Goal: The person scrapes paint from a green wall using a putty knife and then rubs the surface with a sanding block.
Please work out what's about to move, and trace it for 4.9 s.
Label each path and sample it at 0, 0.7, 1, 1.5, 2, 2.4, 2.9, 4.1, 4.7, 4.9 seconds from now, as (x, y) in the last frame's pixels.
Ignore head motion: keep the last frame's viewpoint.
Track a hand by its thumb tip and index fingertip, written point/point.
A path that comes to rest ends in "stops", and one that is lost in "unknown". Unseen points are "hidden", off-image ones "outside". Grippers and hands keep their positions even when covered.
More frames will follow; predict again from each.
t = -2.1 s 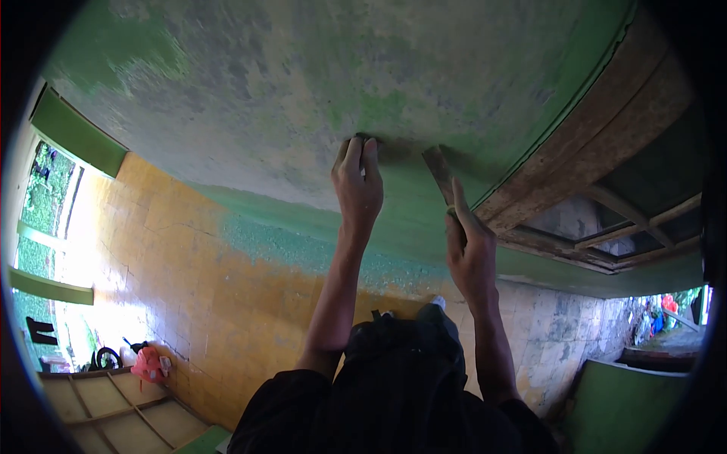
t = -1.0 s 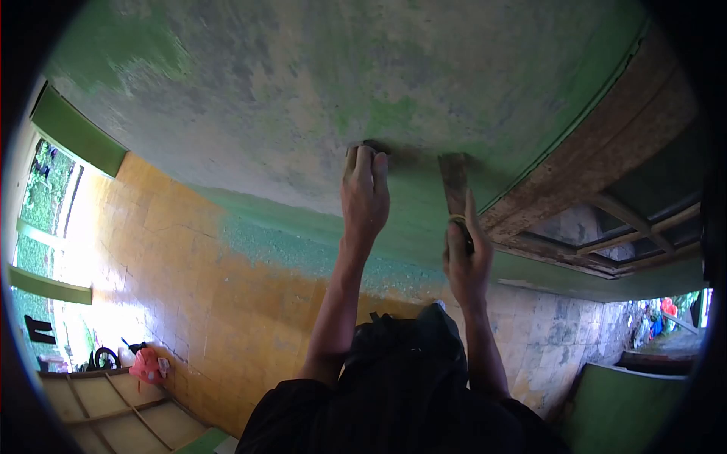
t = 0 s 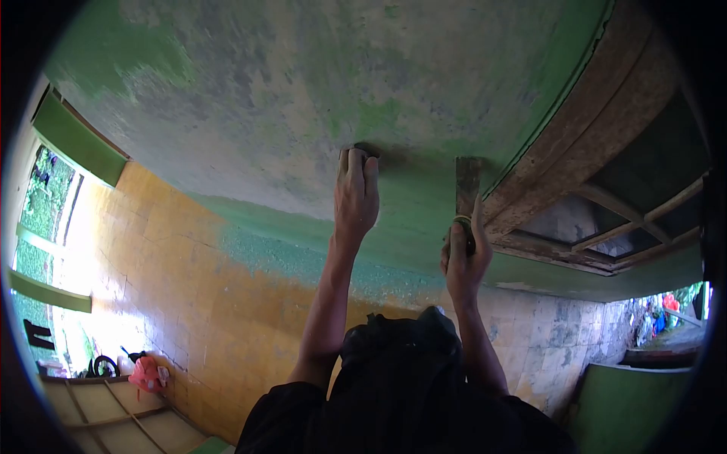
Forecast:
metal putty knife: (466, 202) (467, 203) (466, 202) (515, 237) (536, 292) (501, 328) hidden hidden hidden (460, 391)
small dark sanding block: (361, 151) (363, 151) (363, 152) (357, 160) (405, 106) (404, 71) (488, 36) (536, 80) outside hidden
left hand: (372, 160)/(369, 162) (373, 160)/(369, 161) (378, 160)/(373, 162) (369, 161)/(369, 159) (426, 124)/(431, 127) (428, 97)/(429, 92) (520, 62)/(520, 55) (551, 110)/(564, 94) (592, 20)/(597, 15) unknown
right hand: (456, 227)/(474, 197) (457, 228)/(474, 197) (456, 229)/(476, 197) (502, 259)/(523, 236) (527, 302)/(529, 293) (496, 334)/(495, 332) (464, 400)/(462, 400) (460, 387)/(458, 391) (464, 376)/(463, 382) (466, 371)/(464, 378)

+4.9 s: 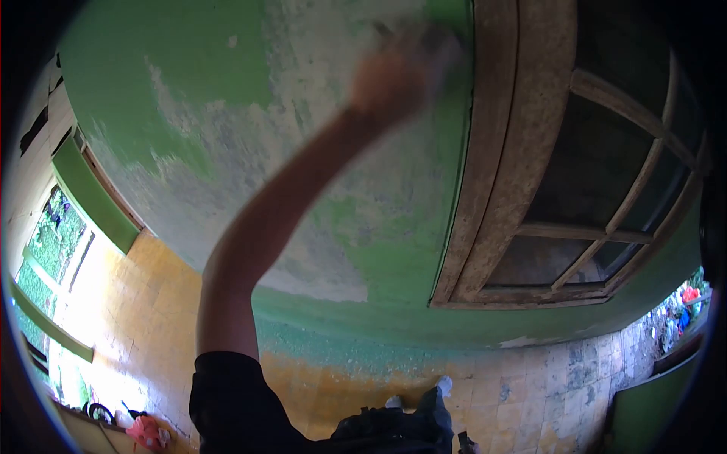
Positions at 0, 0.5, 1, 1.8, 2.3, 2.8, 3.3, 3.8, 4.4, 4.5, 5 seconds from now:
metal putty knife: (465, 443) hidden hidden hidden hidden hidden (453, 453) outside outside stops
small dark sanding block: (420, 40) outside outside hidden outside (424, 69) (435, 132) (436, 104) outside (409, 152) outside
left hand: (424, 48)/(426, 40) outside outside unknown
right hand: (468, 423)/(468, 430) (469, 414)/(470, 423) (474, 407)/(476, 418) (468, 409)/(471, 424) unknown

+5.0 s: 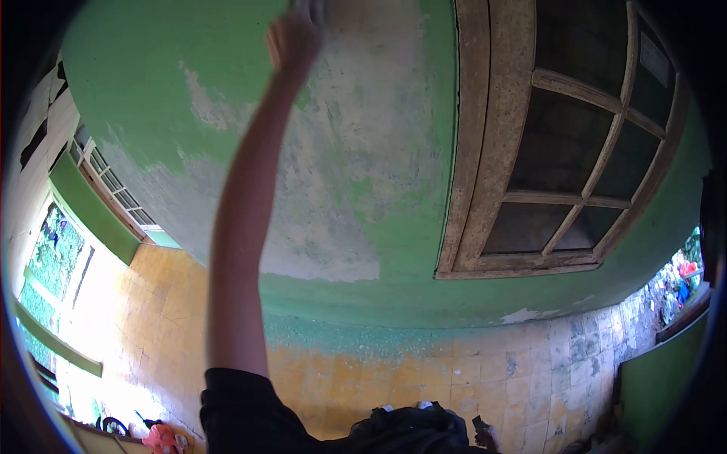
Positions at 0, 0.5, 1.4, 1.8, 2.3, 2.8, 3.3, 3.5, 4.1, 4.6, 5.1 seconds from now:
small dark sanding block: (307, 11) (292, 7) (337, 166) (250, 54) outside outside (387, 140) outside (407, 2) (411, 94) (389, 201)
left hand: (321, 10)/(311, 13) (304, 4)/(296, 10) (342, 156)/(336, 142) (268, 54)/(267, 57) outside outside (410, 132)/(404, 122) outside (430, 4)/(415, 1) (427, 98)/(421, 92) (399, 195)/(399, 186)
right hand: (482, 419)/(484, 432) (480, 413)/(484, 425) (479, 402)/(482, 412) (479, 398)/(483, 407) (477, 386)/(480, 395) (478, 382)/(481, 389) (481, 388)/(483, 394) (482, 390)/(483, 396) (485, 397)/(485, 402) (485, 402)/(485, 406) (484, 419)/(483, 423)

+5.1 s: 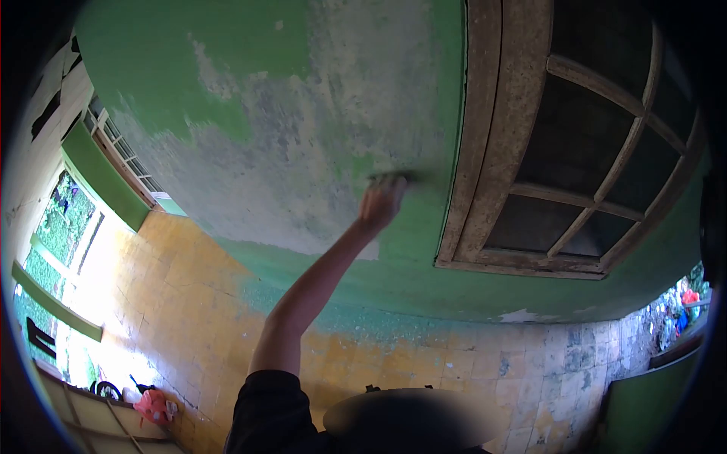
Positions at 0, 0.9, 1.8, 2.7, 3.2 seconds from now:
metal putty knife: hidden (467, 413) (469, 412) (458, 371) (367, 247)
small dark sanding block: (390, 179) (346, 57) (363, 180) (368, 295) (339, 268)
left hand: (400, 175)/(401, 165) (365, 64)/(360, 61) (367, 183)/(365, 176) (374, 287)/(368, 296) (344, 265)/(346, 269)
right hand: (466, 418)/(465, 421) (465, 407)/(462, 414) (467, 405)/(464, 415) (454, 372)/(456, 368) (362, 262)/(375, 246)

